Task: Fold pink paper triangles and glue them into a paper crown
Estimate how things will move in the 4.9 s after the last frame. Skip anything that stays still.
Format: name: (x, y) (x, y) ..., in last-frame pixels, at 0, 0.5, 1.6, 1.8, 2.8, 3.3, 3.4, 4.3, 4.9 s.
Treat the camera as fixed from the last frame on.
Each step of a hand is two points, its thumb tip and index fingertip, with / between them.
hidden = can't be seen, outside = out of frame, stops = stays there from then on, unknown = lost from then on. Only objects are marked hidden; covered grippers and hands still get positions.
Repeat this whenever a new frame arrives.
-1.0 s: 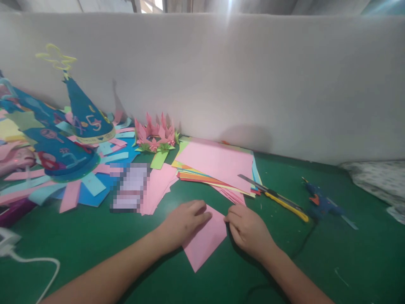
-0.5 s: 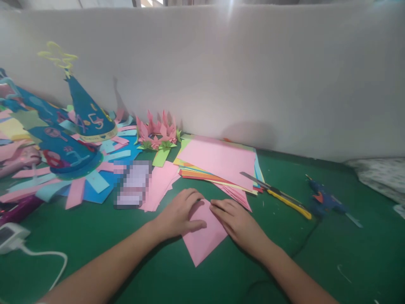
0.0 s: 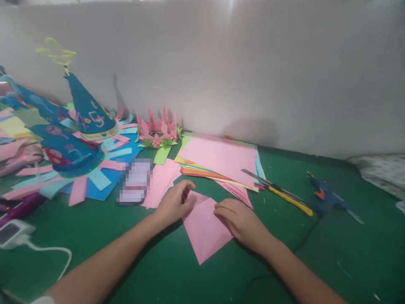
left hand: (193, 197)/(194, 190) (193, 197)/(193, 197) (194, 206)/(198, 209) (193, 206)/(198, 210) (196, 210)/(194, 210) (195, 204)/(202, 203) (195, 203)/(201, 204) (187, 202)/(187, 205) (192, 203)/(190, 201)
right hand: (223, 214)/(213, 213) (218, 214)/(206, 205) (222, 213)/(204, 204) (222, 214)/(203, 204) (222, 213)/(204, 204) (225, 213)/(204, 204) (224, 212)/(204, 204) (222, 210)/(207, 200) (222, 211)/(208, 199)

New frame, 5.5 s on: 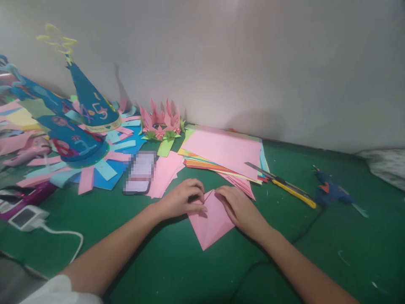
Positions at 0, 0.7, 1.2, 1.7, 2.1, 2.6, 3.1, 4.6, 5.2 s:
pink paper sheet: (210, 219) (212, 218) (216, 218) (216, 218) (216, 219) (216, 219) (217, 219) (220, 222) (213, 203)
left hand: (207, 211)/(204, 205) (205, 201)/(213, 197) (205, 203)/(212, 198) (205, 205)/(213, 199) (206, 205)/(213, 199) (207, 203)/(218, 197) (214, 217)/(215, 192) (213, 223)/(215, 215) (210, 202)/(207, 197)
right hand: (223, 199)/(214, 196) (224, 200)/(218, 191) (227, 197)/(221, 191) (228, 198)/(225, 186) (224, 200)/(218, 188) (230, 197)/(222, 193) (221, 201)/(212, 192) (221, 201)/(219, 186) (224, 196)/(223, 198)

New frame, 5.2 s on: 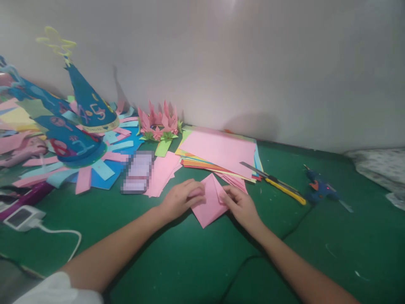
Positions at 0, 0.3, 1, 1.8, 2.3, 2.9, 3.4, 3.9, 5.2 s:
pink paper sheet: (209, 201) (212, 199) (211, 203) (206, 202) (208, 204) (209, 207) (207, 203) (208, 199) (208, 192)
left hand: (206, 199)/(203, 195) (205, 195)/(204, 197) (201, 196)/(201, 180) (188, 193)/(194, 198) (208, 213)/(210, 195) (212, 236)/(214, 191) (201, 226)/(207, 206) (201, 211)/(205, 202) (192, 192)/(196, 193)
right hand: (220, 193)/(219, 196) (222, 192)/(223, 198) (222, 209)/(234, 214) (223, 203)/(216, 205) (215, 210)/(214, 206) (210, 222)/(214, 204) (215, 219)/(214, 206) (221, 211)/(215, 207) (220, 197)/(215, 193)

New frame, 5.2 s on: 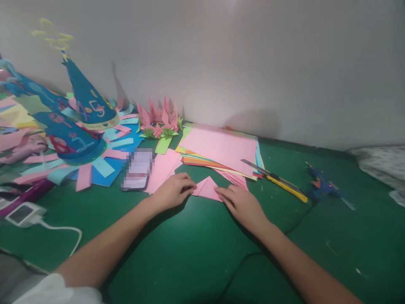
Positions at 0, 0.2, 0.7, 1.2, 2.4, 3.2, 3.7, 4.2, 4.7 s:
left hand: (193, 190)/(196, 190) (193, 189)/(197, 190) (193, 190)/(197, 189) (189, 188)/(198, 190) (206, 194)/(198, 186) (208, 195)/(200, 187) (203, 191)/(200, 188) (204, 190)/(205, 185) (208, 196)/(211, 189)
right hand: (221, 195)/(215, 191) (221, 195)/(215, 190) (221, 195)/(215, 191) (222, 195)/(215, 191) (211, 195)/(215, 199) (220, 194)/(215, 195) (235, 202)/(231, 205) (219, 193)/(217, 188) (219, 194)/(218, 189)

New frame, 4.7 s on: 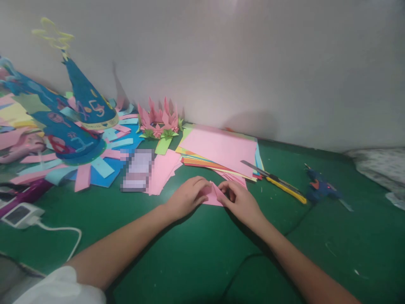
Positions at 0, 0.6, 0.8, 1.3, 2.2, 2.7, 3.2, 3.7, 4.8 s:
left hand: (208, 197)/(211, 190) (206, 191)/(207, 187) (206, 190)/(206, 194) (207, 195)/(207, 199) (203, 194)/(201, 199) (205, 198)/(203, 200) (205, 199)/(205, 201) (205, 203)/(207, 204) (206, 207)/(210, 209)
right hand: (219, 195)/(218, 190) (219, 192)/(219, 196) (221, 194)/(219, 197) (219, 198)/(214, 202) (218, 199)/(215, 202) (217, 201)/(215, 203) (217, 202)/(215, 204) (218, 203)/(214, 205) (220, 198)/(218, 201)

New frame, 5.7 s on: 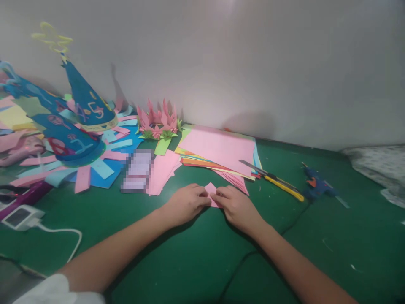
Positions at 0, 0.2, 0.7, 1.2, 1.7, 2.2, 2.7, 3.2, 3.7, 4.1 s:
pink paper sheet: (212, 195) (211, 196) (213, 196) (216, 197) (212, 195) (205, 195) (206, 199) stops
stack of folded pink triangles: (235, 180) (235, 180) (235, 180) (235, 180) (232, 177) (231, 180) (237, 186) (238, 194) (244, 194) (231, 169)
left hand: (206, 203)/(208, 206) (203, 202)/(207, 205) (212, 211)/(208, 203) (216, 210)/(208, 205) (206, 200)/(208, 199) (203, 196)/(199, 196) (206, 201)/(203, 197) (208, 203)/(207, 194) stops
right hand: (220, 199)/(211, 199) (222, 198)/(216, 200) (225, 202)/(215, 200) (221, 200)/(221, 190) (239, 185)/(234, 178) (246, 193)/(239, 189) (255, 203)/(246, 197) (264, 210)/(252, 204) (278, 205)/(263, 196) (249, 174)/(243, 169)

